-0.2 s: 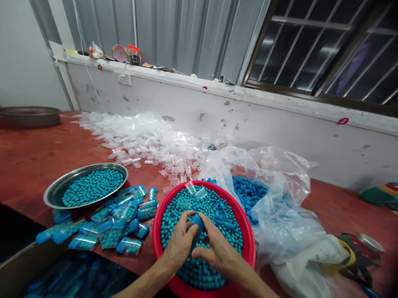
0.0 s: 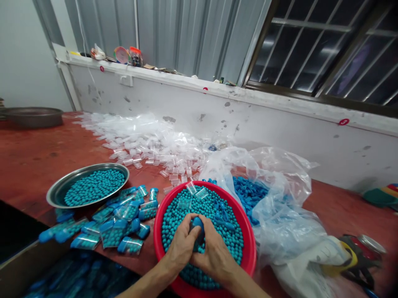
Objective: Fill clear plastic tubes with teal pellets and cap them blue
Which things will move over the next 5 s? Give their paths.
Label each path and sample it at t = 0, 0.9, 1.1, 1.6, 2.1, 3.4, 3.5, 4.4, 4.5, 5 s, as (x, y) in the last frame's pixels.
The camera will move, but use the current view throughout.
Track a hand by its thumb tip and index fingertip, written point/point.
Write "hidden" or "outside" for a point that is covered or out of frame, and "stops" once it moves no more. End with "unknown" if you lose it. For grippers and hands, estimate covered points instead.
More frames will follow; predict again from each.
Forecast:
pellet-filled clear tube with blue cap: (197, 231) (191, 233) (193, 234) (146, 207) (150, 209) stops
clear plastic tube: (184, 204) (184, 204) (184, 204) (184, 204) hidden (200, 227) (199, 231) (198, 240) (196, 239) (194, 236)
blue plastic cap: hidden hidden hidden hidden hidden hidden hidden (222, 214) (219, 214) (200, 226)
left hand: (200, 227)/(203, 219) (195, 225)/(195, 216) (195, 227)/(195, 219) (149, 205)/(151, 198) (171, 206)/(176, 197) (200, 228)/(199, 227) (202, 230)/(200, 234) (204, 231)/(204, 234) (203, 230)/(203, 234) (201, 226)/(200, 227)
right hand: (190, 254)/(195, 217) (186, 264)/(194, 213) (185, 253)/(189, 219) (184, 218)/(180, 200) (192, 210)/(190, 210) (207, 235)/(200, 221) (204, 239)/(197, 225) (224, 222)/(223, 224) (221, 223)/(219, 223) (208, 229)/(203, 230)

